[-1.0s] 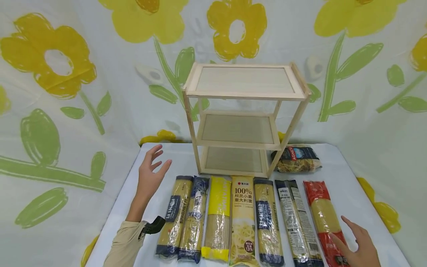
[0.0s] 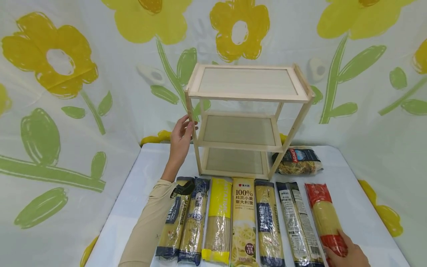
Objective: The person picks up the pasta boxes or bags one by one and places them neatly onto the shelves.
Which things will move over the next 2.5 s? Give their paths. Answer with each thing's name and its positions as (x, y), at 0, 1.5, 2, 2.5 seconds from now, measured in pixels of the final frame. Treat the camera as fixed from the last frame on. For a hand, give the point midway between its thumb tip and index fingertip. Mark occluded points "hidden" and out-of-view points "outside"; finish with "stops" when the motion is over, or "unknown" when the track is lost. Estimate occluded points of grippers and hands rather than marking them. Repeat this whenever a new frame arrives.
red spaghetti bag: (328, 225) (353, 198) (357, 164) hidden
right hand: (332, 242) (372, 205) (375, 172) unknown

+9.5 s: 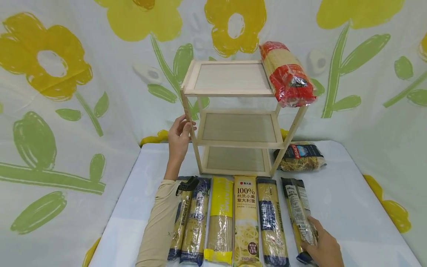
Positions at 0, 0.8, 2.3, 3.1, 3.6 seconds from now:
dark blue spaghetti bag with white printed label: (300, 218) (319, 209) (366, 143) (361, 87) hidden
right hand: (304, 232) (322, 221) (380, 151) (378, 94) unknown

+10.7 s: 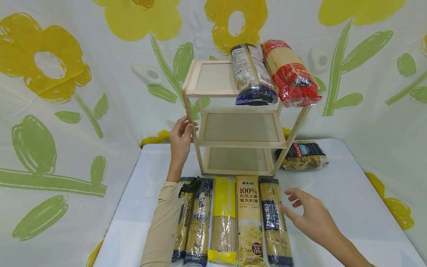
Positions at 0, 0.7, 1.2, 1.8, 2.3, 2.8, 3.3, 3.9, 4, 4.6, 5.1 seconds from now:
La Sicilia spaghetti bag: (276, 220) (276, 220) (275, 220) (275, 220) (278, 219) (278, 215) (275, 213) (271, 209) (270, 208) (258, 203) (243, 193)
right hand: (280, 201) (274, 213) (271, 218) (271, 224) (274, 224) (275, 221) (274, 220) (270, 217) (269, 216) (257, 207) (246, 198)

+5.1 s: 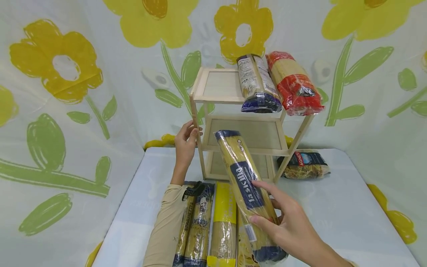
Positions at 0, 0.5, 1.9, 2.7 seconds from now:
La Sicilia spaghetti bag: (249, 193) (238, 165) (223, 72) hidden
right hand: (249, 201) (240, 176) (220, 71) unknown

